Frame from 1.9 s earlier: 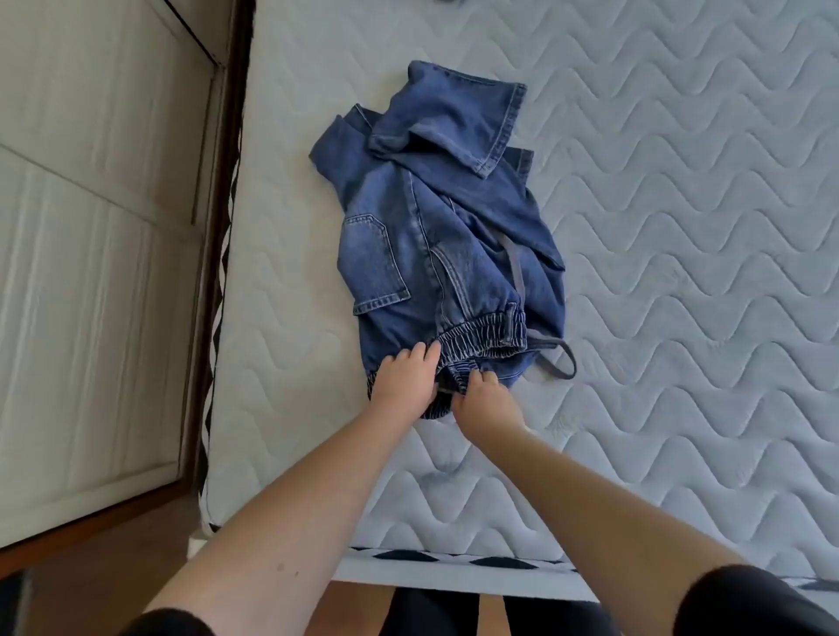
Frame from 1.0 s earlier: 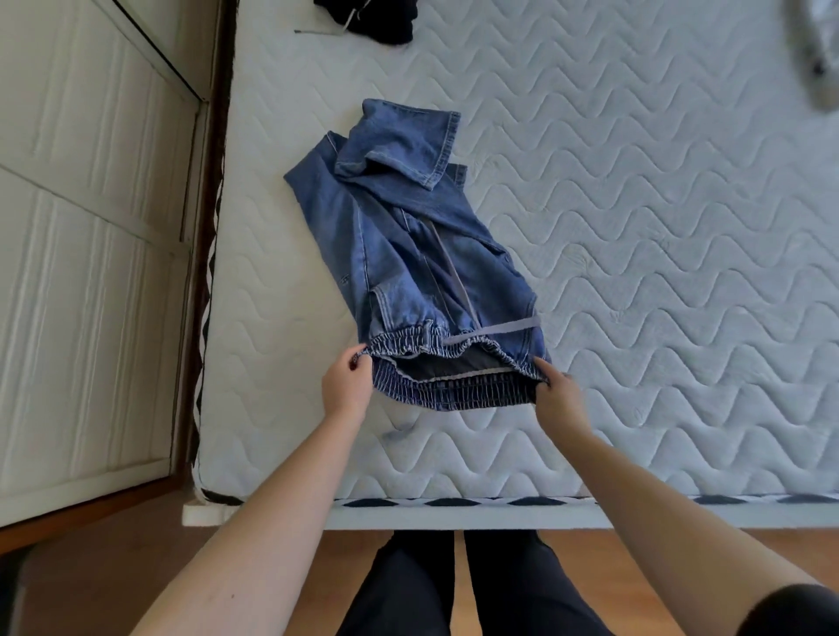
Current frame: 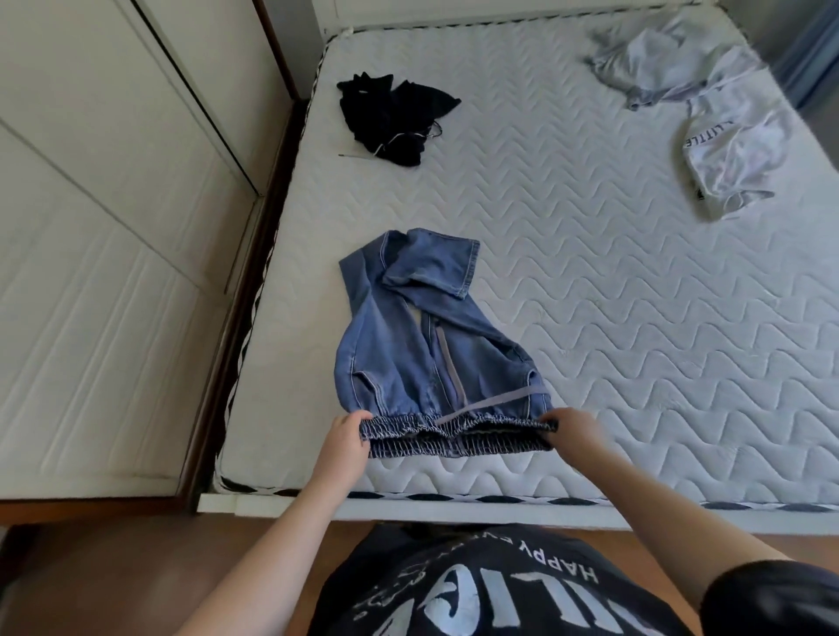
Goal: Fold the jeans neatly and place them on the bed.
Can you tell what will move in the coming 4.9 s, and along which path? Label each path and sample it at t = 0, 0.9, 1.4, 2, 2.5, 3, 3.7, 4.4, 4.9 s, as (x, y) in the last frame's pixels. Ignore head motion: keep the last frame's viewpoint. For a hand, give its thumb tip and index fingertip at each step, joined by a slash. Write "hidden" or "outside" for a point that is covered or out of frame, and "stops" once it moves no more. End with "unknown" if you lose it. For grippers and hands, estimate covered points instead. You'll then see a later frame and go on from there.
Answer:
blue denim jeans: (422, 341) (421, 368) (456, 369) (495, 363) (476, 360) (467, 344) (520, 305) (646, 13) outside
left hand: (363, 440)/(372, 414) (360, 459)/(375, 438) (429, 473)/(419, 463) (479, 452)/(496, 433) (465, 460)/(481, 445) (448, 429)/(454, 416) (441, 229)/(440, 228) outside unknown
right hand: (551, 431)/(540, 421) (575, 481)/(556, 447) (613, 473)/(610, 464) (617, 461)/(561, 433) (568, 425)/(512, 399) (592, 404)/(570, 393) (632, 245)/(636, 243) outside unknown

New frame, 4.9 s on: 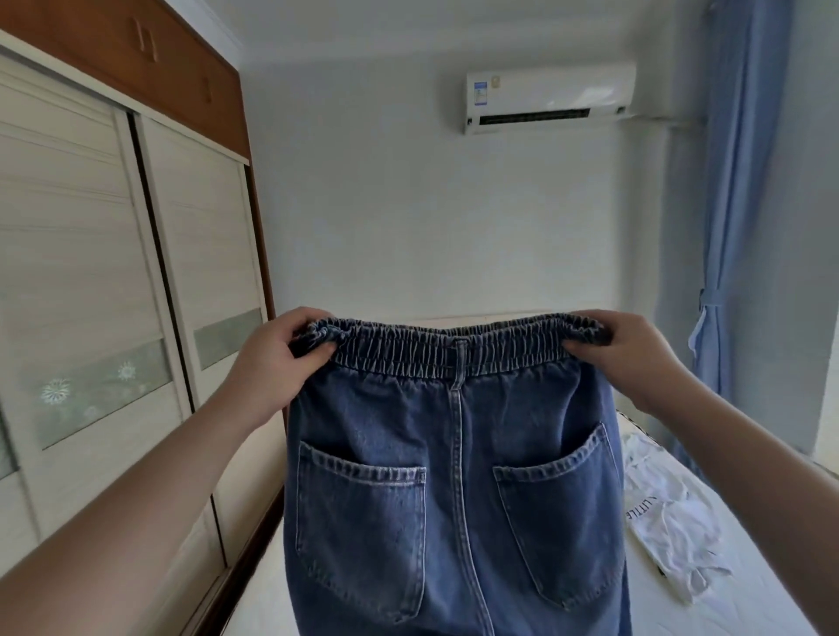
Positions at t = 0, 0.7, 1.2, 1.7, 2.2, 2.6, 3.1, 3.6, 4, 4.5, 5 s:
blue denim jeans: (455, 505) (458, 510) (478, 524) (481, 553) (466, 557) (461, 568) (498, 561) (463, 565) (488, 569) (478, 594) outside
left hand: (335, 344)/(341, 324) (371, 365)/(364, 352) (449, 383)/(444, 353) (460, 409)/(458, 389) (445, 413)/(433, 401) (458, 427)/(437, 416) (438, 440)/(420, 421) (425, 400)/(412, 395) (425, 440)/(427, 372) (476, 456)/(476, 426) (532, 488)/(525, 460)
right hand: (564, 345)/(558, 321) (534, 355)/(539, 336) (470, 376)/(475, 331) (472, 383)/(473, 382) (510, 436)/(502, 422) (538, 469)/(529, 464) (537, 397)/(536, 404) (534, 430)/(521, 437) (509, 433)/(515, 417) (490, 449)/(502, 422) outside

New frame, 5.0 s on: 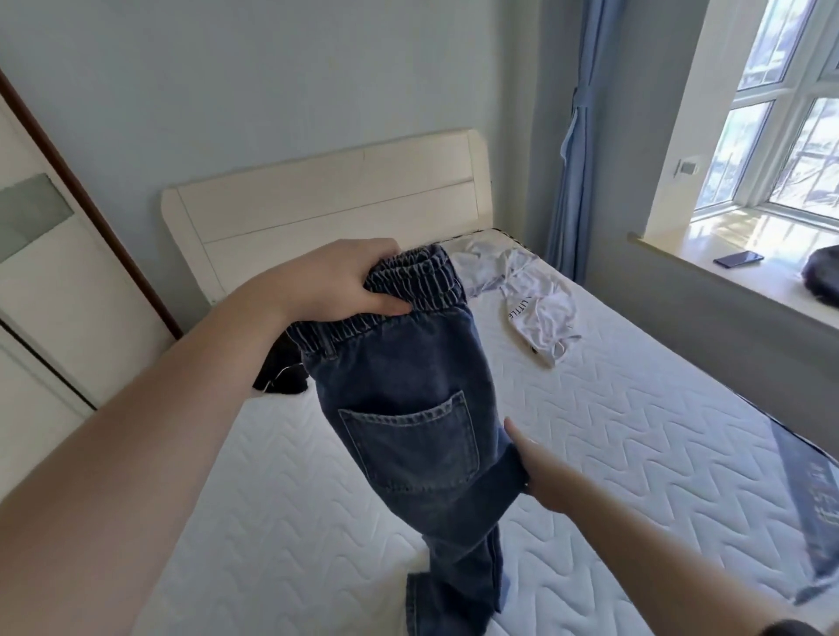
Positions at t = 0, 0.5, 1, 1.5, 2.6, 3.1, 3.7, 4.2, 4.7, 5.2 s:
blue denim jeans: (433, 452) (451, 421) (495, 353) (574, 252) (486, 519) (423, 599) (394, 630) (399, 608) stops
left hand: (413, 307)/(403, 280) (415, 276)/(405, 255) (404, 231)/(393, 203) (463, 162)/(430, 158) outside/(324, 622) outside outside outside outside outside
right hand: (499, 415)/(489, 442) (514, 392)/(497, 406) (575, 306)/(573, 298) (706, 126)/(705, 109) (492, 464)/(485, 457) (392, 532)/(394, 532) (354, 543)/(347, 552) (305, 582)/(301, 563) (327, 633)/(315, 601) (320, 630)/(309, 601)

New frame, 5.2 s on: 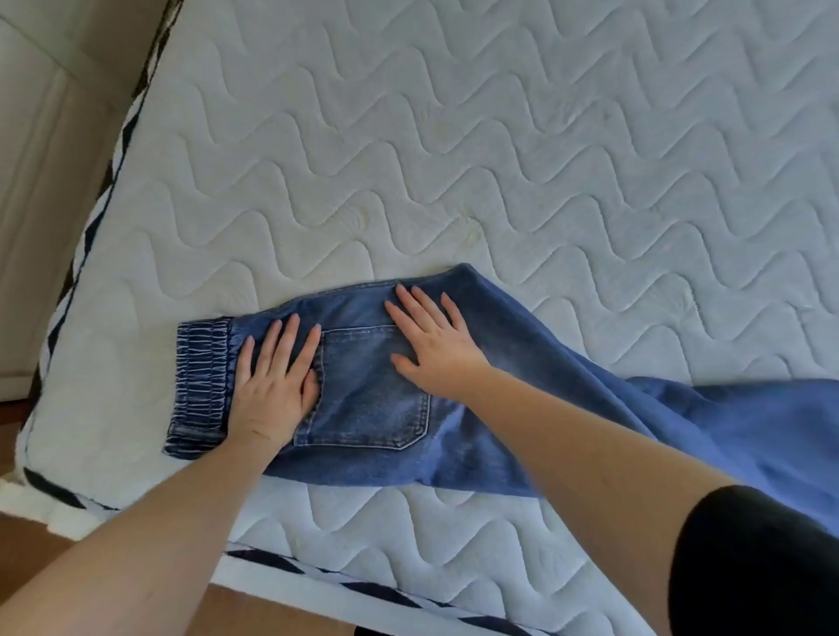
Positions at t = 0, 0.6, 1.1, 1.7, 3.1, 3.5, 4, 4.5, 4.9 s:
blue denim jeans: (511, 387) (511, 387) (522, 399) (524, 382) (540, 405) (500, 393) (519, 406) (527, 396) (567, 391)
left hand: (309, 370)/(311, 328) (641, 534)/(684, 471) (685, 465)/(737, 434) (725, 436)/(747, 392) (566, 504)/(590, 494) (323, 442)/(348, 411) (485, 415)/(510, 394) (766, 472)/(757, 431) outside
right hand: (395, 350)/(392, 300) (810, 590)/outside outside outside (784, 485)/(815, 419) (456, 447)/(444, 401) (651, 463)/(643, 427) outside outside

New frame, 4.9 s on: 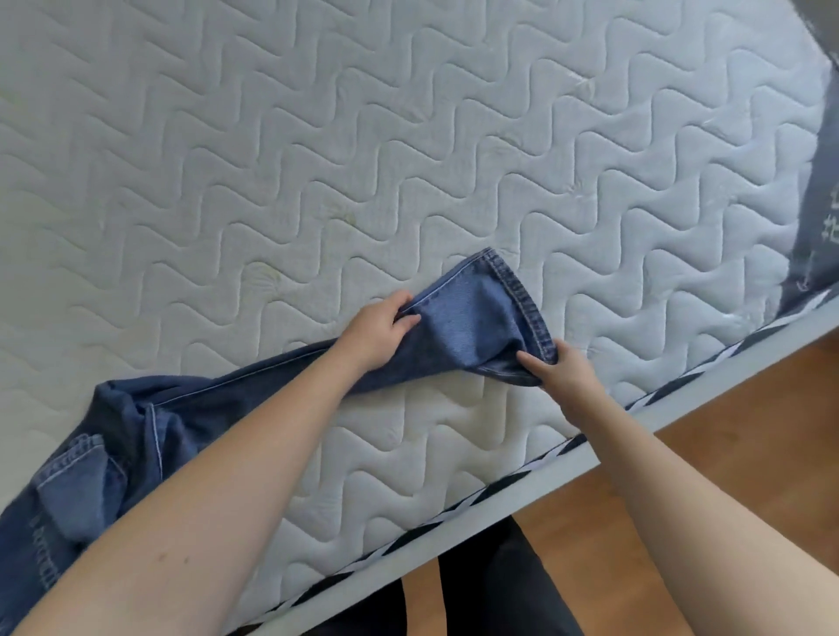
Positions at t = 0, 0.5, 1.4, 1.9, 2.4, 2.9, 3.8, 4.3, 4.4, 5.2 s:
blue denim jeans: (243, 400) (339, 383) (410, 325) (429, 306) (352, 345) (360, 351) (310, 371) (302, 396) (305, 399) (292, 409)
left hand: (414, 319)/(413, 316) (408, 264)/(417, 259) (458, 178)/(460, 177) (465, 171)/(457, 177) (384, 245)/(374, 231) (383, 243)/(379, 240) (325, 481)/(308, 458) (305, 510)/(305, 498) (305, 520)/(307, 504) (199, 403)/(196, 382)
right hand: (515, 355)/(523, 350) (581, 290)/(584, 292) (564, 260)/(568, 270) (562, 251)/(562, 261) (568, 253)/(569, 263) (589, 261)/(590, 266) (391, 394)/(391, 385) (411, 402)/(407, 406) (424, 413)/(414, 416) (274, 365)/(253, 328)

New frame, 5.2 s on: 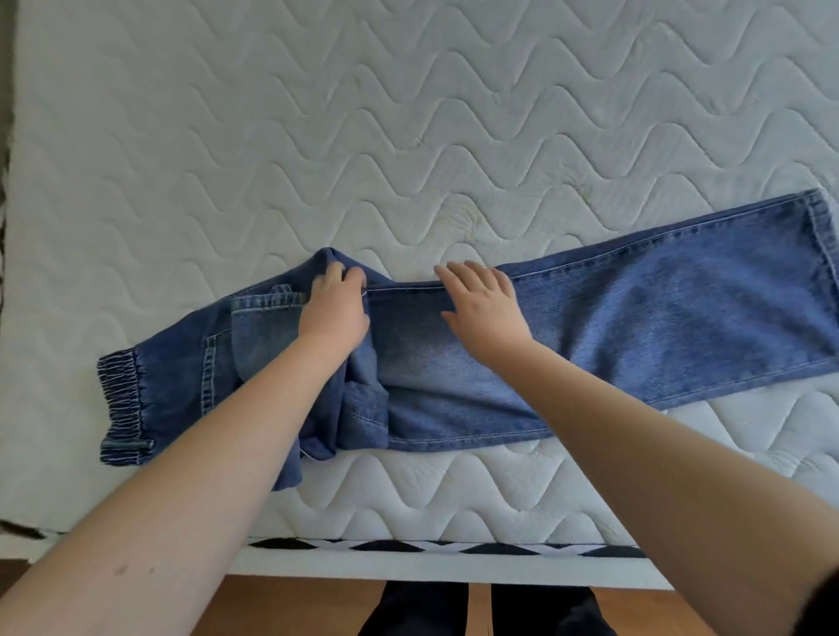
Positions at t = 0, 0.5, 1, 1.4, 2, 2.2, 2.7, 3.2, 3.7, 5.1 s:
blue denim jeans: (439, 361) (422, 353) (410, 350) (402, 346) (433, 336) (455, 336) (552, 347) (634, 343) (614, 337) (408, 338)
left hand: (355, 311)/(359, 289) (252, 293)/(272, 271) (327, 302)/(297, 264) (292, 270)/(278, 268) (381, 255)/(374, 240) (467, 258)/(461, 241) (665, 254)/(649, 227) (765, 225)/(755, 216) (767, 219)/(768, 192) (196, 339)/(203, 356)
right hand: (444, 308)/(441, 262) (430, 271)/(440, 271) (382, 287)/(382, 269) (370, 271)/(375, 267) (448, 245)/(452, 238) (570, 244)/(576, 220) (824, 304)/outside outside outside (392, 377)/(380, 351)

